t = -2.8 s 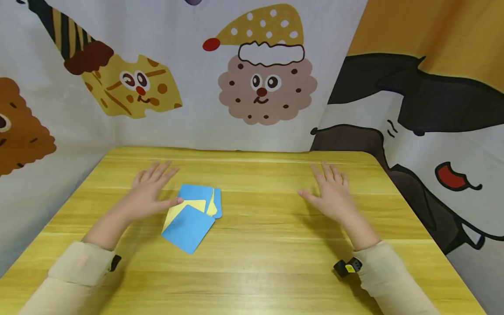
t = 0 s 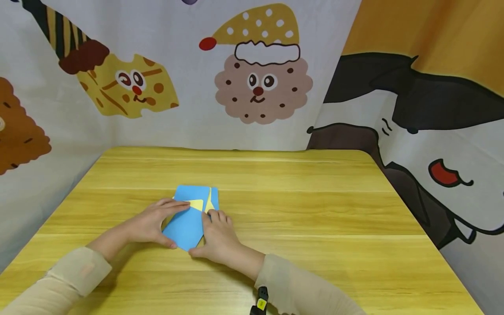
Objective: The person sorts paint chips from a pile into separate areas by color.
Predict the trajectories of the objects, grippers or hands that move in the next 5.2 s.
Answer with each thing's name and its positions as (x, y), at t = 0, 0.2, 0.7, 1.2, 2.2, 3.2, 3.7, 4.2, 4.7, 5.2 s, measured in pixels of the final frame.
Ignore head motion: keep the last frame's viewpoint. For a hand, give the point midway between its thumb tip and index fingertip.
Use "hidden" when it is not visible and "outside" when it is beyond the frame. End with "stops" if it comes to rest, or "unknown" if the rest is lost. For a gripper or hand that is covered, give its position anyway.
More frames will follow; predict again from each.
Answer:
blue paint chip: (185, 229) (185, 229) (186, 231) (194, 226) (244, 202) (270, 186) stops
left hand: (184, 226) (184, 226) (185, 227) (191, 225) (239, 202) (266, 185) (263, 187) (263, 188) (262, 182) (242, 188)
right hand: (196, 232) (195, 233) (195, 234) (205, 227) (257, 202) (280, 187) (278, 189) (278, 189) (276, 187) (251, 196)

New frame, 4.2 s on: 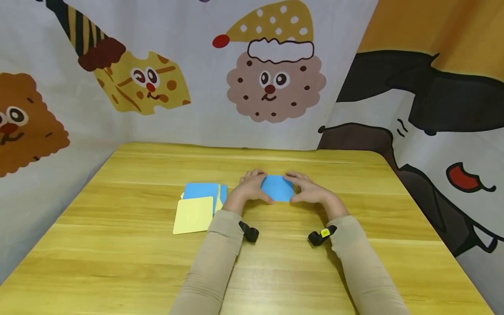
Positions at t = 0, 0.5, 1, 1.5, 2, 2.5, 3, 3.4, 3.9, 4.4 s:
yellow paint chip: (194, 215) (194, 215) (194, 215) (194, 215) (194, 215) (194, 215) (192, 215) (192, 216) (198, 214) (214, 213)
left hand: (273, 187) (272, 181) (252, 186) (229, 194) (201, 203) (187, 212) (184, 216) (184, 216) (187, 216) (201, 215)
right hand: (288, 188) (285, 187) (260, 195) (237, 204) (221, 210) (208, 213) (205, 215) (204, 216) (209, 214) (225, 212)

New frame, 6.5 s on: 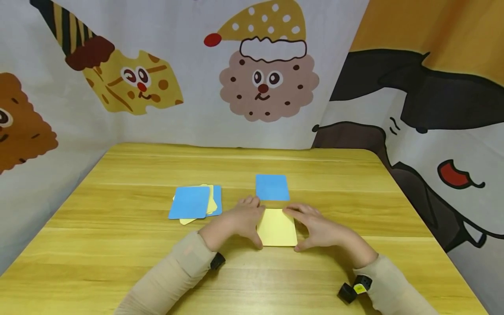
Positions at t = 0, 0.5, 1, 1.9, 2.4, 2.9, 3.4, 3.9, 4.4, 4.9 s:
blue paint chip: (190, 202) (190, 202) (190, 202) (190, 202) (190, 202) (190, 202) (186, 206) (189, 205) (197, 202) (217, 198)
left hand: (266, 228) (266, 229) (263, 225) (218, 205) (191, 198) (179, 201) (182, 203) (183, 204) (191, 201) (210, 196)
right hand: (290, 229) (290, 230) (289, 229) (250, 207) (221, 204) (203, 204) (202, 203) (202, 204) (211, 201) (232, 196)

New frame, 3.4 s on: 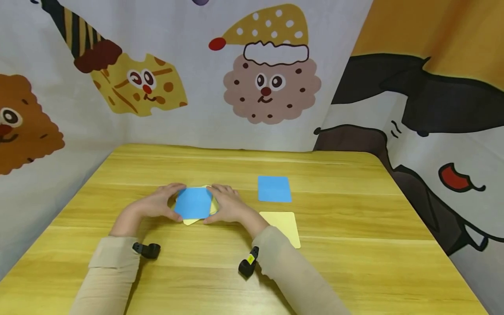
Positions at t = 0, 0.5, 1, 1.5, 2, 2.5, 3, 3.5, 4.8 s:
blue paint chip: (193, 203) (194, 203) (202, 201) (222, 197) (249, 191) (265, 189) (272, 187) stops
left hand: (185, 203) (186, 204) (194, 201) (213, 197) (240, 191) (258, 188) (266, 186) (268, 187) (249, 188)
right hand: (205, 204) (205, 204) (214, 201) (235, 197) (260, 193) (278, 191) (284, 189) (287, 189) (269, 191)

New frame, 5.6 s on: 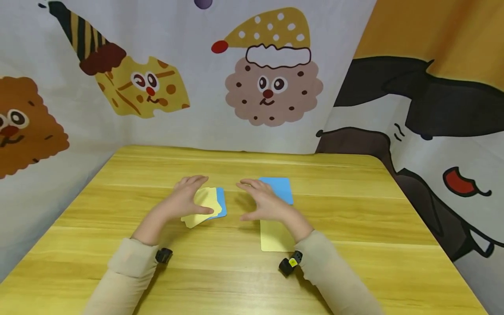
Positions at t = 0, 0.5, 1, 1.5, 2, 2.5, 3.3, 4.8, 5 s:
yellow paint chip: (203, 204) (203, 204) (198, 208) (197, 208) (197, 210) (196, 209) (196, 208) (247, 216) (256, 219)
left hand: (211, 195) (197, 201) (189, 208) (190, 211) (191, 212) (189, 212) (190, 211) (243, 218) (252, 220)
right hand: (238, 201) (218, 204) (208, 204) (206, 204) (206, 206) (206, 206) (206, 205) (262, 215) (271, 218)

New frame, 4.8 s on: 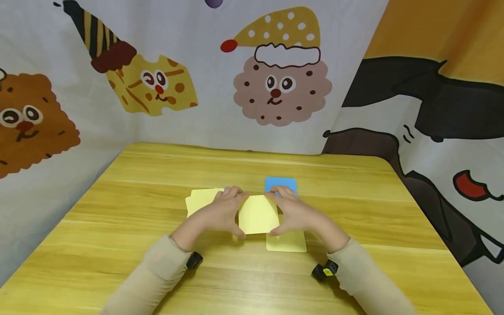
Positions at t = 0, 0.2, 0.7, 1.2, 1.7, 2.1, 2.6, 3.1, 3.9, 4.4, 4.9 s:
yellow paint chip: (258, 214) (267, 218) (285, 226) (286, 231) (285, 231) (290, 230) stops
left hand: (249, 216) (258, 219) (275, 230) (277, 233) (271, 229) (259, 223) (222, 215) (200, 209) stops
right hand: (268, 214) (277, 218) (293, 230) (294, 233) (292, 229) (282, 220) (254, 214) (229, 211) (214, 207) (214, 205) (217, 204)

